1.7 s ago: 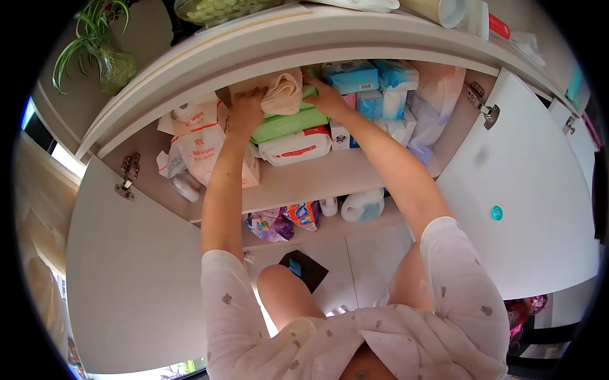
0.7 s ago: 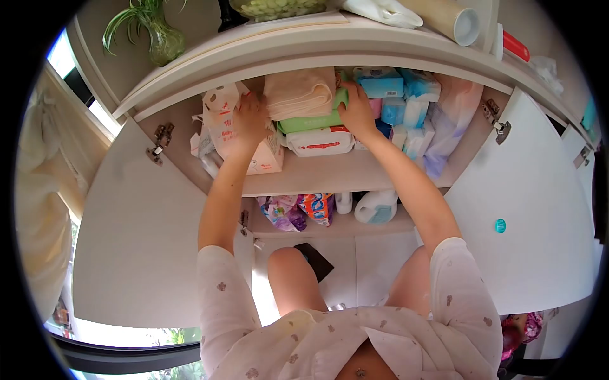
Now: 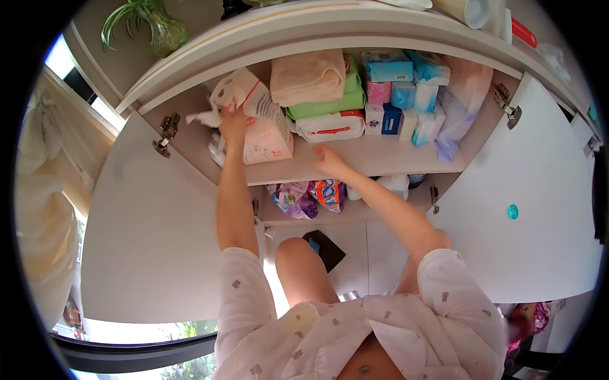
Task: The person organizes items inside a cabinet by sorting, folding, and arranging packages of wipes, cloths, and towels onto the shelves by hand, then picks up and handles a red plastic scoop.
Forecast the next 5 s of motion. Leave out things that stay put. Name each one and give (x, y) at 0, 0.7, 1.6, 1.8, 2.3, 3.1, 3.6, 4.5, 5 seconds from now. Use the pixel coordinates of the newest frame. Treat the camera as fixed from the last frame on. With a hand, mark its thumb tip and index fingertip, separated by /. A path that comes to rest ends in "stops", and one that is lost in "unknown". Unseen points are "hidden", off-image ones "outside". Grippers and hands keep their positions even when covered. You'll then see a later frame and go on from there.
baby wipes outer bag: (255, 119) (370, 161) (380, 222) (362, 234) (398, 183) (400, 189) (351, 231) (408, 187) (424, 189)
peach wipes pack: hidden hidden hidden hidden (291, 204) (284, 142) stops
peach wipes pack: hidden hidden hidden hidden hidden hidden hidden (263, 134) (281, 126)
left hand: (240, 102)/(228, 103) (377, 190)/(370, 160) (382, 235)/(388, 211) (362, 231)/(359, 209) (282, 213)/(286, 178) (286, 142)/(287, 135) (356, 242)/(360, 217) (252, 151)/(253, 116) (274, 137)/(273, 103)
right hand: (314, 160)/(315, 147) (402, 198)/(379, 176) (421, 215)/(405, 209) (401, 218)/(394, 213) (427, 210)/(415, 200) (420, 216)/(403, 206) (402, 223)/(392, 215) (429, 216)/(414, 204) (427, 215)/(409, 204)

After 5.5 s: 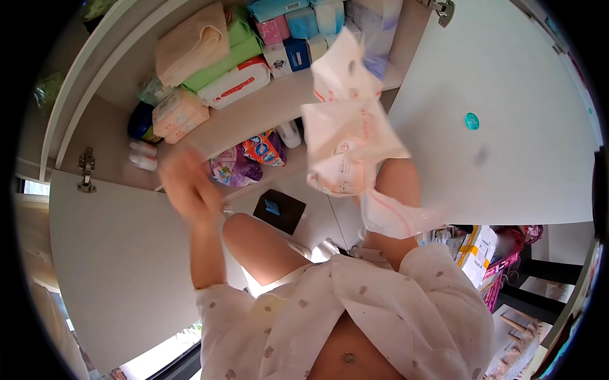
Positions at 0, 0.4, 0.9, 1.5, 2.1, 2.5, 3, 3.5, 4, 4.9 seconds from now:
cream towel: (193, 44) (193, 44) (193, 44) (193, 44) (193, 44) (193, 44) (193, 44) (193, 44) (193, 44) (164, 51)
baby wipes outer bag: (350, 133) (296, 148) (274, 190) (284, 183) (301, 197) (308, 204) (316, 199) (311, 201) stops
peach wipes pack: hidden hidden hidden hidden (154, 126) (166, 102) (166, 97) (161, 101) stops
left hand: (203, 162)/(196, 156) (273, 189)/(278, 179) (281, 187)/(285, 177) (285, 212)/(290, 203) (150, 153)/(137, 112) (158, 110)/(166, 80) (182, 112)/(150, 91) (189, 117)/(164, 97) (170, 122)/(138, 112) (114, 122)/(149, 102)
right hand: (367, 146)/(342, 138) (364, 148)/(337, 142) (333, 158)/(325, 161) (334, 153)/(330, 157) (343, 195)/(339, 196) (346, 196)/(343, 197) (349, 193)/(348, 191) (346, 168)/(344, 164) (227, 34)/(243, 45) (192, 9)/(191, 7)

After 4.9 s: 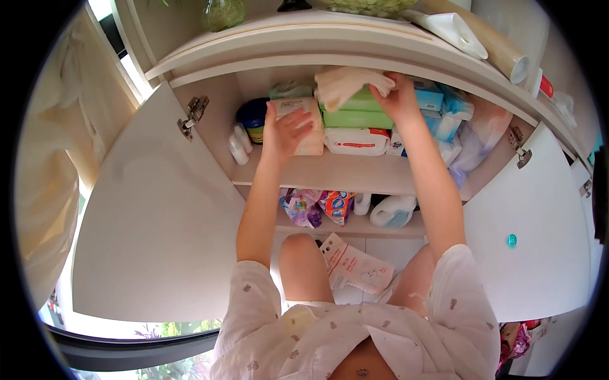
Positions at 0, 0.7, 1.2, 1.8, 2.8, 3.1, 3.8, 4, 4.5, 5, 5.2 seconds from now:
cream towel: (350, 85) (335, 211) (328, 193) (290, 171) (272, 81) (291, 82) (286, 86) stops
left hand: (268, 103)/(301, 111) (302, 195)/(312, 193) (275, 176)/(283, 162) (268, 163)/(287, 154) (262, 70)/(265, 66) (286, 78)/(265, 83) (269, 87)/(248, 84) (286, 98)/(291, 81) (300, 90)/(301, 83) (307, 90)/(299, 75) (308, 101)/(307, 82)
right hand: (387, 71)/(382, 67) (359, 205)/(349, 205) (366, 186)/(363, 181) (316, 196)/(300, 182) (308, 101)/(308, 94) (317, 84)/(317, 77) (312, 94)/(308, 90) (311, 94)/(307, 88) (355, 79)/(357, 72) (381, 127)/(379, 119) (392, 138)/(391, 128)

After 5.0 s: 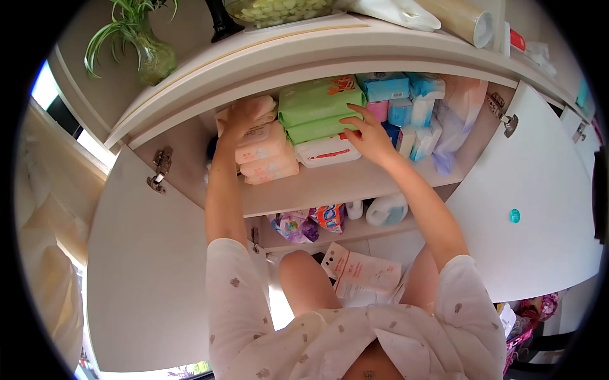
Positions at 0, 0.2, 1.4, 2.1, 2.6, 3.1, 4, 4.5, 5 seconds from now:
pale green towel: hidden hidden hidden hidden hidden hidden (323, 284) (369, 277) (384, 281)
right hand: (345, 133)/(341, 125) (360, 142)/(357, 131) unknown

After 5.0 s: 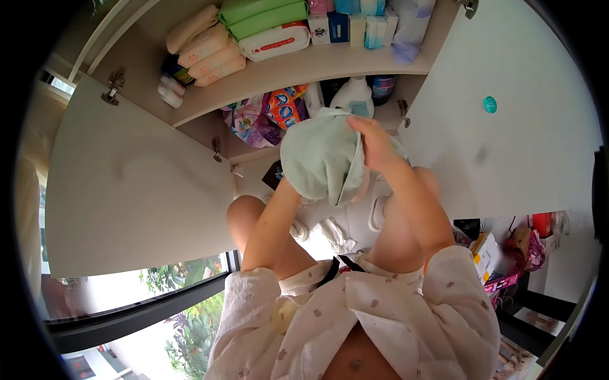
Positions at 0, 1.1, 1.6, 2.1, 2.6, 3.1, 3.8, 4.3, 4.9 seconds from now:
pale green towel: (324, 157) (314, 116) (328, 124) (318, 114) (325, 113) (327, 144) (319, 140) (308, 138) (313, 156)
left hand: (339, 154)/(339, 129) (251, 118)/(235, 79) (247, 119)/(248, 104) (235, 112)/(232, 99) (281, 132)/(281, 120) (258, 131)/(262, 131) (256, 150)/(257, 128) (235, 119)/(235, 119) (262, 151)/(263, 147)
right hand: (352, 116)/(339, 121) (382, 66)/(370, 66) (399, 72)/(393, 70) (392, 73)/(388, 71) (361, 119)/(363, 96) (387, 105)/(390, 97) (374, 128)/(366, 99) (367, 116)/(363, 110) (359, 134)/(350, 130)

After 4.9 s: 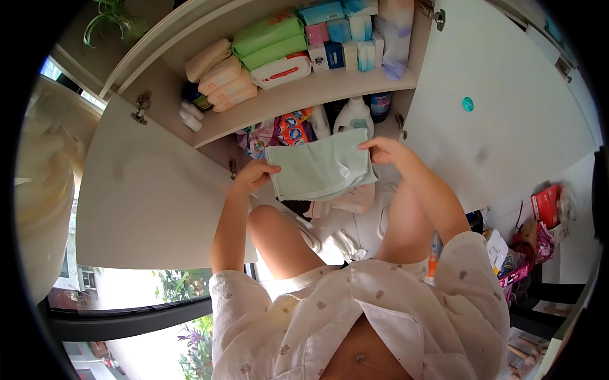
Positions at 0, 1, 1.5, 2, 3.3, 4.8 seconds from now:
pale green towel: (320, 167) (310, 140) (315, 154) (308, 134) (198, 56) hidden
left hand: (275, 165)/(276, 163) (237, 145)/(231, 147) (253, 149)/(261, 148) (339, 157)/(333, 129) (174, 60)/(172, 60) (504, 150)/(515, 151)
right hand: (356, 145)/(349, 143) (373, 116)/(374, 115) (362, 127)/(356, 125) (331, 125)/(323, 127) (208, 41)/(220, 34) (538, 324)/(536, 317)

